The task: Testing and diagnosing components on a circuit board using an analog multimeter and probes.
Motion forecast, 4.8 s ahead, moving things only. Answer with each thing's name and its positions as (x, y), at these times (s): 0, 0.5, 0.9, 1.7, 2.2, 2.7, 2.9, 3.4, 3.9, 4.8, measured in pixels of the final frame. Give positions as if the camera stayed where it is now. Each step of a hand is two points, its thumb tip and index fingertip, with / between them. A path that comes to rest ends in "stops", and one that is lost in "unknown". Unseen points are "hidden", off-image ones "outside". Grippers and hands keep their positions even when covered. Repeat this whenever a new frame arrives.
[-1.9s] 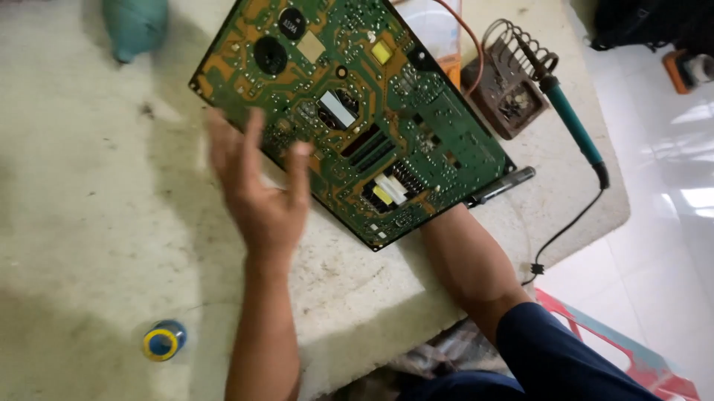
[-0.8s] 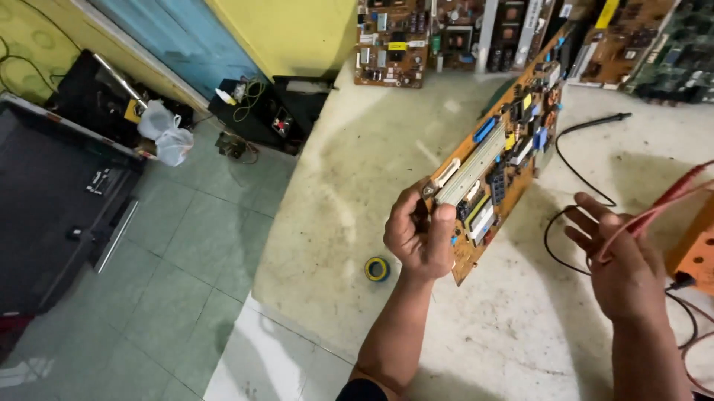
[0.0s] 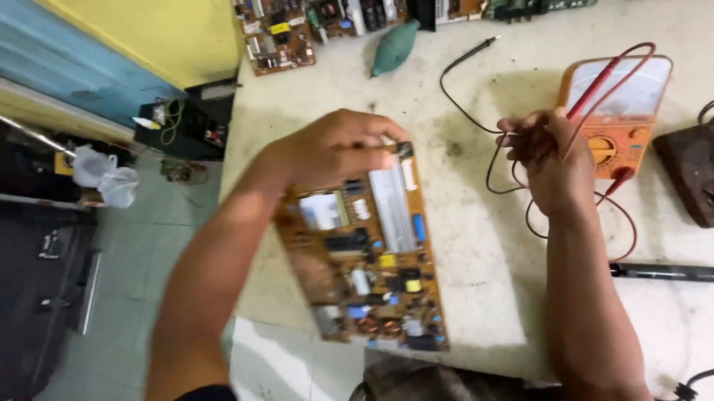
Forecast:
brown and green circuit board: (366, 251) (405, 205) (406, 205) (406, 205) (406, 205) (402, 217) (401, 218) (402, 216) stops
red multimeter probe: (589, 95) (599, 84) (594, 82) (565, 120) (524, 155) (503, 164) (501, 165) (494, 168) (485, 166) (496, 161)
black multimeter probe: (474, 51) (474, 51) (474, 51) (438, 138) (485, 133) (470, 142) (469, 142) (465, 143) (459, 139) (465, 145)
left hand: (394, 158)/(412, 150) (438, 127)/(447, 127) (455, 64)/(455, 50) (425, 153)/(437, 135) (471, 161)/(461, 114) (438, 143)/(445, 131) (438, 146)/(443, 135) (437, 142)/(442, 132) (432, 144)/(438, 131) (418, 142)/(425, 120)
right hand: (553, 116)/(531, 129) (566, 99)/(542, 116) (564, 99)/(538, 115) (527, 114)/(516, 110) (478, 139)/(481, 129) (473, 156)/(473, 150) (474, 154)/(475, 148) (468, 153)/(470, 146) (462, 154)/(465, 146) (461, 156)/(476, 140)

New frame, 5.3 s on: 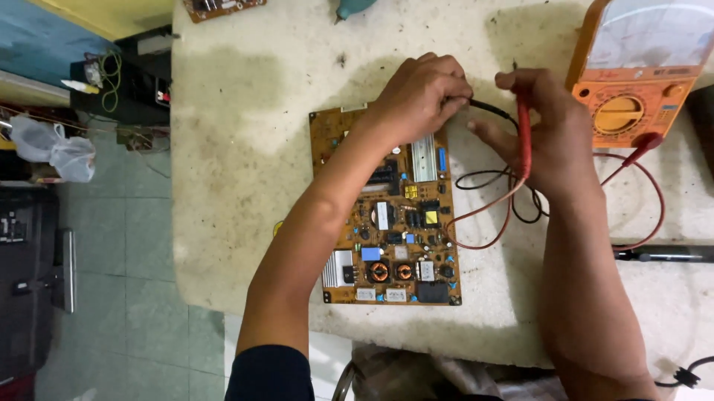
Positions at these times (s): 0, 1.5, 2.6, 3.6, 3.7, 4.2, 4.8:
brown and green circuit board: (386, 204) (403, 128) (399, 118) (397, 123) (398, 121) (407, 122) (403, 133)
red multimeter probe: (524, 131) (605, 121) (449, 144) (313, 111) (336, 114) (324, 106) (386, 68)
black multimeter probe: (483, 106) (489, 5) stops
left hand: (465, 104)/(472, 95) (361, 93)/(336, 95) (433, 133)/(434, 111) (342, 95)/(350, 91) (366, 102)/(373, 94) (348, 84)/(347, 80) (373, 44)/outside
right hand: (473, 126)/(505, 82) (568, 77)/(576, 64) (435, 158)/(450, 115) (472, 137)/(481, 122) (476, 139)/(482, 123) (464, 136)/(485, 122) (418, 199)/(433, 129)

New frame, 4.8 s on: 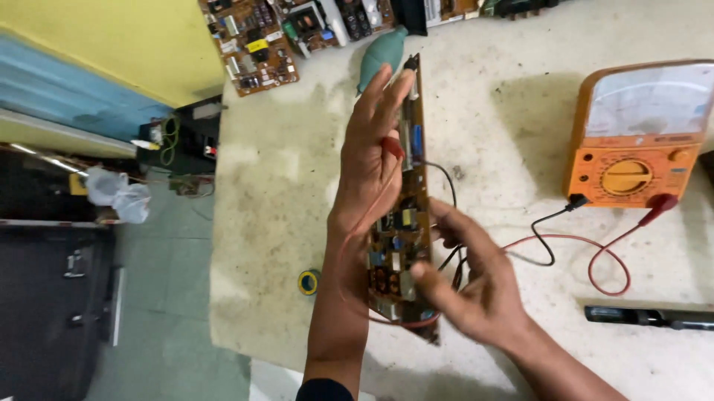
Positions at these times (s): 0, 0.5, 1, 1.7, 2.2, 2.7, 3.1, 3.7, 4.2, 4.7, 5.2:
brown and green circuit board: (407, 203) (328, 198) (320, 198) (324, 201) (436, 199) (429, 196) (419, 191) (410, 191) (410, 191) (419, 194) (424, 221)
red multimeter probe: (392, 147) (246, 164) (231, 166) (234, 169) (434, 131) (450, 176) (371, 181) (430, 168) (484, 163) (501, 153) (497, 173)
left hand: (381, 126)/(396, 84) (268, 138)/(262, 126) (272, 139)/(264, 126) (288, 148)/(274, 132) (424, 122)/(451, 83) (442, 158)/(445, 104) (378, 163)/(368, 137) (407, 189)/(420, 161) (388, 165)/(372, 149) (380, 159)/(337, 139) (378, 187)/(354, 163)
right hand: (419, 264)/(433, 200) (328, 354)/(311, 280) (333, 351)/(307, 301) (338, 351)/(315, 294) (460, 226)/(441, 172) (467, 210)/(481, 186) (481, 190)/(501, 169) (473, 186)/(475, 166) (473, 156)/(466, 150) (490, 146)/(485, 136) (480, 161)/(477, 151)

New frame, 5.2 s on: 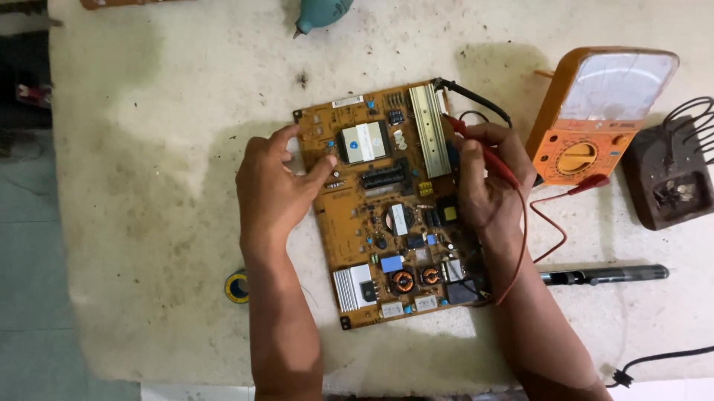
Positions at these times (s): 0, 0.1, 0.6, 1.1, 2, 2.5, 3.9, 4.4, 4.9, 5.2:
red multimeter probe: (486, 153) (482, 146) (473, 137) (471, 137) (485, 142) (482, 142) stops
left hand: (333, 162)/(296, 129) (333, 157)/(294, 128) (332, 151)/(291, 129) stops
right hand: (469, 138)/(463, 125) (465, 133)/(463, 120) (461, 126)/(455, 113) (460, 126)/(453, 113) (470, 126)/(463, 117) (473, 128)/(463, 122) (467, 126)/(459, 113) stops

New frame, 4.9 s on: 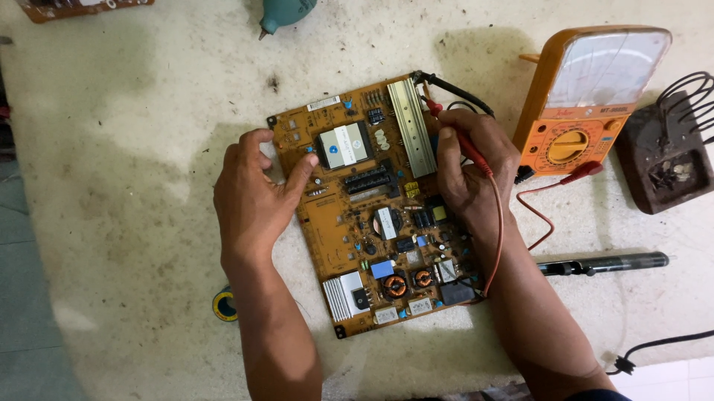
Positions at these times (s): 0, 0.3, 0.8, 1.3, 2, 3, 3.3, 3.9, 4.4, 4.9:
red multimeter probe: (462, 139) (462, 139) (462, 140) (462, 139) (474, 137) stops
left hand: (313, 156)/(268, 137) (313, 157)/(268, 137) (313, 155)/(268, 136) (321, 167)/(260, 132) (293, 139)/(268, 114) stops

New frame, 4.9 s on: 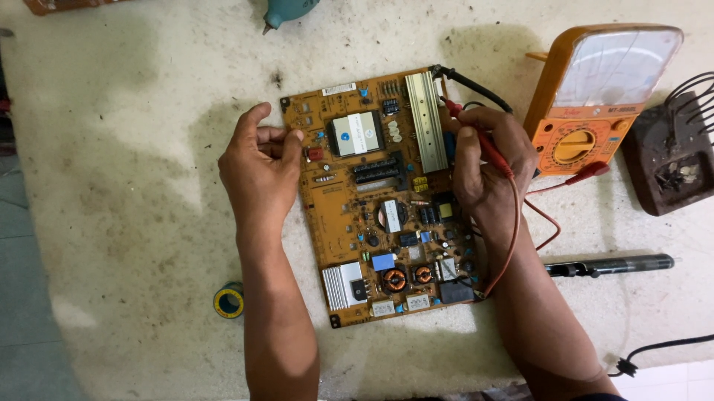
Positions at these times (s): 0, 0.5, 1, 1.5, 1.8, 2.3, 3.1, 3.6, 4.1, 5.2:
red multimeter probe: (482, 138) (482, 138) (484, 140) (483, 139) (484, 140) (484, 140) (486, 143) (487, 141) (485, 141) (496, 134)

